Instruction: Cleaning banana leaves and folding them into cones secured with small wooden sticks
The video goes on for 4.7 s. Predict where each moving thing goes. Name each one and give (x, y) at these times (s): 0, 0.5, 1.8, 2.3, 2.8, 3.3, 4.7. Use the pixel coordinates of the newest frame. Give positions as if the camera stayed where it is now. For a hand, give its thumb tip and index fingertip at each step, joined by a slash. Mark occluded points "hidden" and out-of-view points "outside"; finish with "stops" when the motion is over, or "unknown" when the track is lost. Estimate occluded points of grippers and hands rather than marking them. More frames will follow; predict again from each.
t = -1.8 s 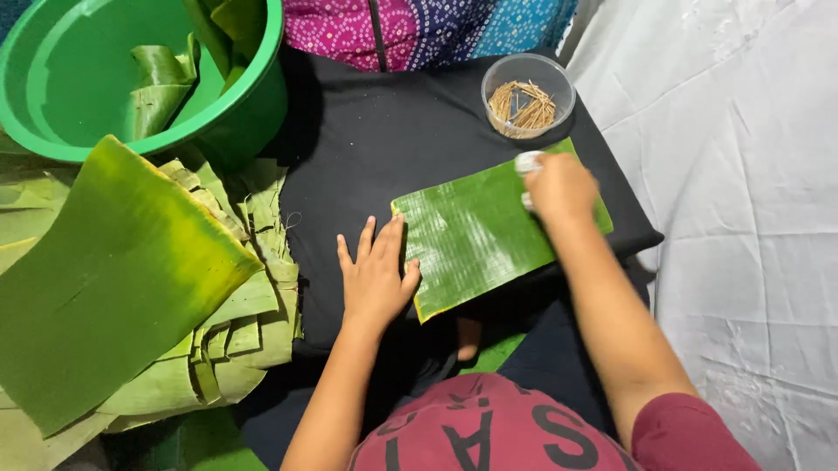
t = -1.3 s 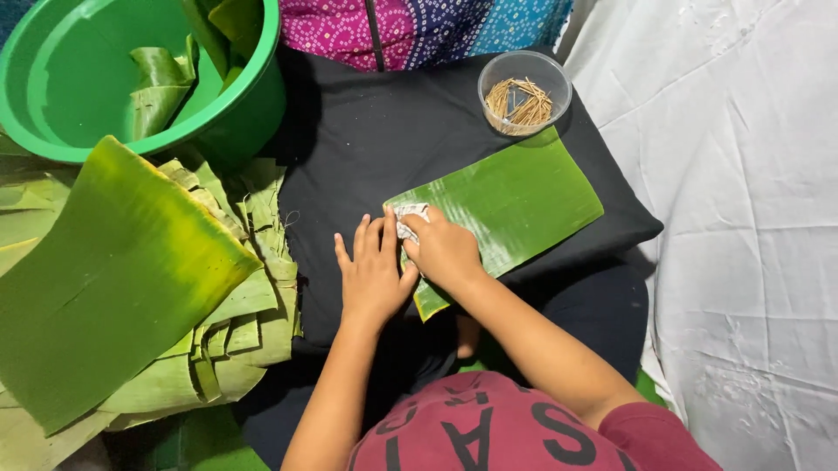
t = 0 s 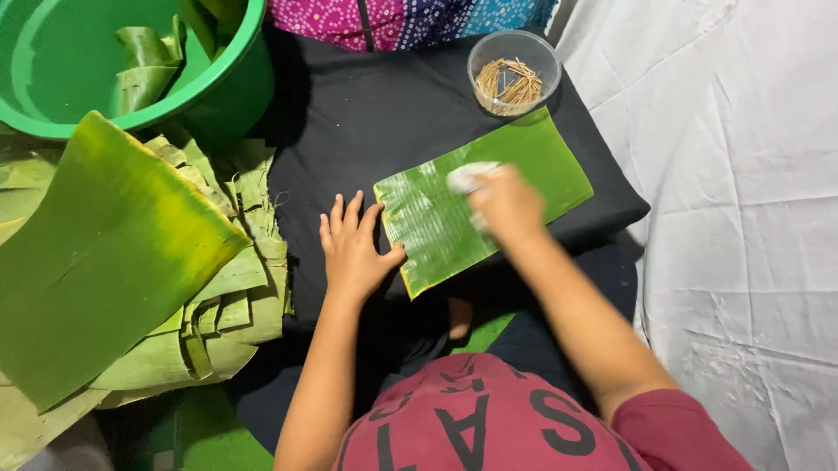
rectangular green banana leaf: (482, 203) (476, 204) (482, 192) (471, 192) (465, 209) (444, 286) (472, 206)
white checked cloth: (473, 181) (529, 151) (428, 219) (522, 178) (586, 150) (607, 178) (361, 225)
left hand: (399, 248)/(381, 207) (400, 245)/(393, 208) (402, 240)/(393, 203) (391, 235)/(394, 198) (408, 301)/(418, 251) (343, 348)/(361, 327) (377, 261)/(356, 244)
right hand: (482, 195)/(478, 187) (529, 165)/(526, 147) (434, 243)/(426, 216) (525, 196)/(518, 179) (563, 186)/(571, 149) (564, 279)/(542, 263) (364, 245)/(363, 225)

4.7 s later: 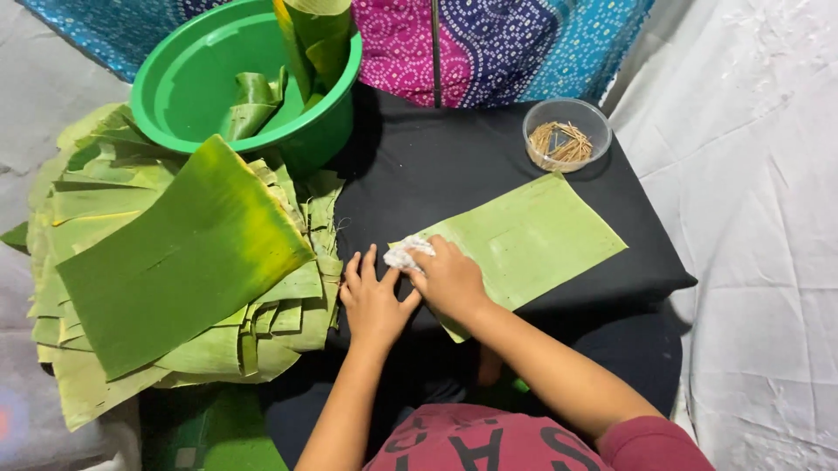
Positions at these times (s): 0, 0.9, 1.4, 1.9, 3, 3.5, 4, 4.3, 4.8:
rectangular green banana leaf: (513, 251) (495, 261) (507, 254) (490, 263) (499, 254) (493, 259) (483, 277) (464, 296) (463, 294)
white checked cloth: (409, 254) (507, 214) (454, 248) (572, 203) (618, 203) (633, 221) stops
left hand: (417, 290)/(400, 272) (420, 290)/(408, 263) (434, 310)/(403, 256) (437, 310)/(401, 259) (429, 313)/(444, 278) (435, 327)/(448, 303) (464, 351)/(400, 303) (435, 356)/(411, 300) (432, 366)/(408, 308)
right hand: (408, 274)/(409, 255) (500, 230)/(507, 209) (454, 266)/(454, 256) (563, 220)/(569, 205) (612, 219)/(616, 203) (463, 359)/(462, 290) (458, 290)/(455, 310) (450, 293)/(439, 282) (459, 322)/(446, 298)

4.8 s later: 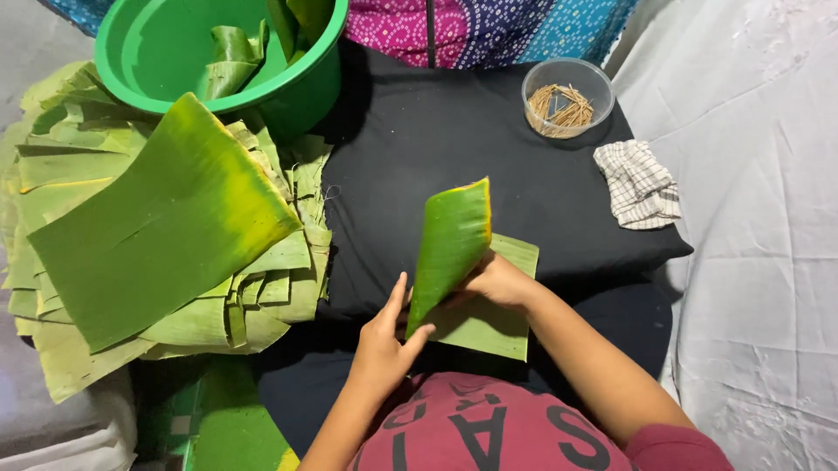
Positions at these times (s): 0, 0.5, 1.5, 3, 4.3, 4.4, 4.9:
rectangular green banana leaf: (458, 262) (478, 265) (449, 228) (462, 188) (474, 179) (474, 178) (479, 184)
left hand: (427, 333)/(402, 276) (401, 313)/(407, 281) (386, 252)/(394, 224) (466, 266)/(452, 244) (486, 256)/(500, 165) (482, 247)/(502, 162) (494, 215)/(493, 192)
right hand: (454, 289)/(441, 266) (483, 249)/(459, 250) (502, 208)/(480, 178) (477, 227)/(495, 208) (487, 245)/(500, 218) (488, 238)/(504, 207) (514, 197)/(509, 197)

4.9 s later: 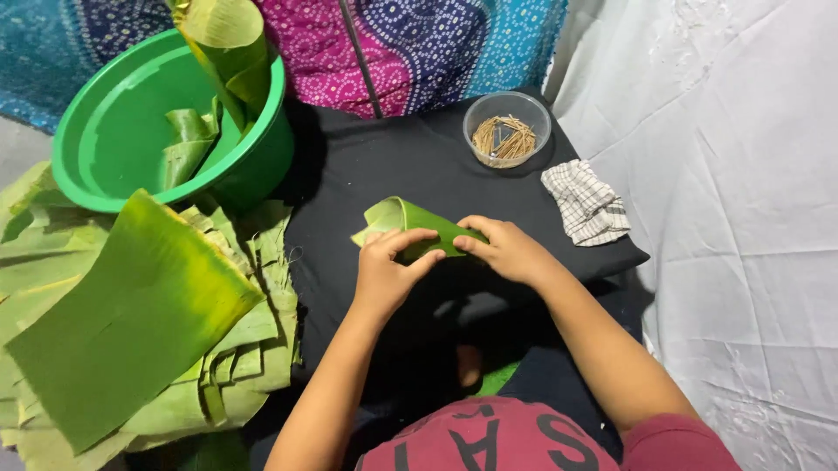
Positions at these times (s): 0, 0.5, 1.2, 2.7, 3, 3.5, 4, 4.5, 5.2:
rectangular green banana leaf: (422, 229) (465, 164) (461, 137) (436, 231) (430, 233) (400, 244) (396, 225) (384, 302) (344, 302)
left hand: (440, 257)/(434, 236) (454, 220)/(460, 202) (454, 207)/(457, 190) (452, 245)/(448, 227) (441, 247)/(439, 229) (428, 259)/(430, 229) (415, 282)/(332, 232) (404, 286)/(394, 268) (391, 288)/(374, 268)
right hand: (457, 237)/(455, 235) (496, 171)/(492, 174) (483, 125)/(489, 122) (458, 244)/(457, 246) (456, 244)/(469, 233) (443, 249)/(476, 215) (419, 270)/(430, 233) (411, 286)/(423, 269) (394, 284)/(397, 260)

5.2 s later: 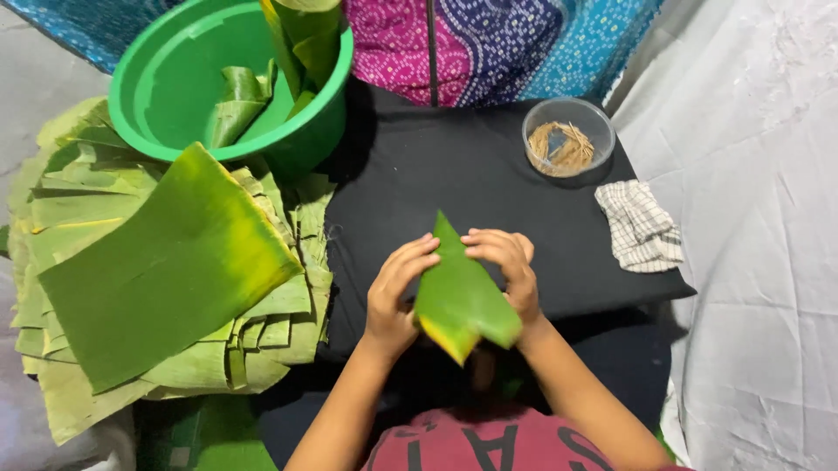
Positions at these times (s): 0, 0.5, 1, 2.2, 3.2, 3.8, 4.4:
rectangular green banana leaf: (461, 290) (363, 99) outside (322, 28) stops
glossy green banana leaf: hidden hidden hidden hidden hidden (221, 204) (192, 263)
large yellow-edged banana leaf: (173, 266) (173, 266) (173, 266) (197, 242) (134, 228) (127, 216) (178, 236)
left hand: (451, 279)/(440, 256) (370, 147)/(348, 113) outside (262, 325)/(226, 280) (172, 305)/(173, 281) (178, 296)/(144, 273) (36, 289)/(36, 293)
right hand: (457, 277)/(463, 252) (386, 139)/(369, 123) outside (303, 289)/(253, 277) (207, 275)/(203, 286) (265, 117)/(246, 119) (264, 154)/(251, 119)

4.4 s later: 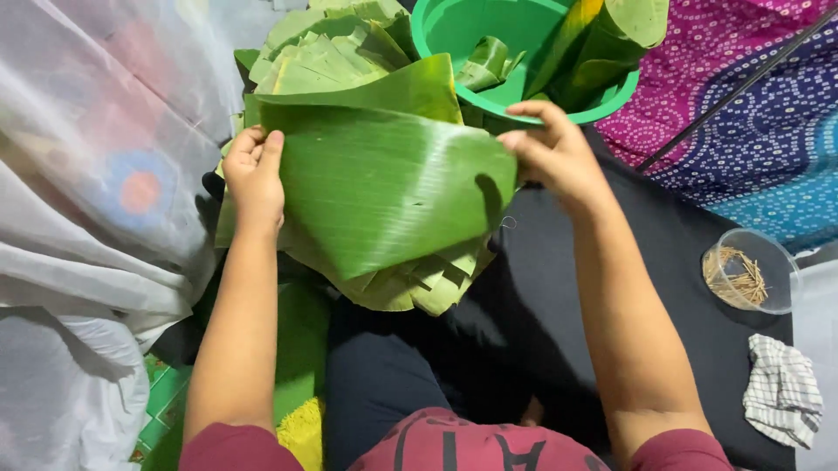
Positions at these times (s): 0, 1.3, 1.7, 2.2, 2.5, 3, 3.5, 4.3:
white checked cloth: (783, 390) (783, 390) (783, 390) outside (609, 356) (545, 344) (698, 412) (550, 329)
glossy green banana leaf: (386, 183) (631, 306) (633, 314) (626, 331) (619, 325) (626, 330) (609, 325) (625, 329)
left hand: (275, 130)/(272, 132) (537, 269)/(546, 242) (594, 362)/(609, 324) (593, 382)/(616, 360) (564, 358)/(579, 337) (511, 323)/(540, 313) (521, 337)/(538, 312) (510, 351)/(542, 300)
right hand: (508, 139)/(511, 107) (701, 342)/(807, 321) (680, 360)/(763, 336) (815, 421)/outside (594, 380)/(606, 353) (523, 369)/(527, 345) (689, 435)/(689, 416) (528, 354)/(532, 330)

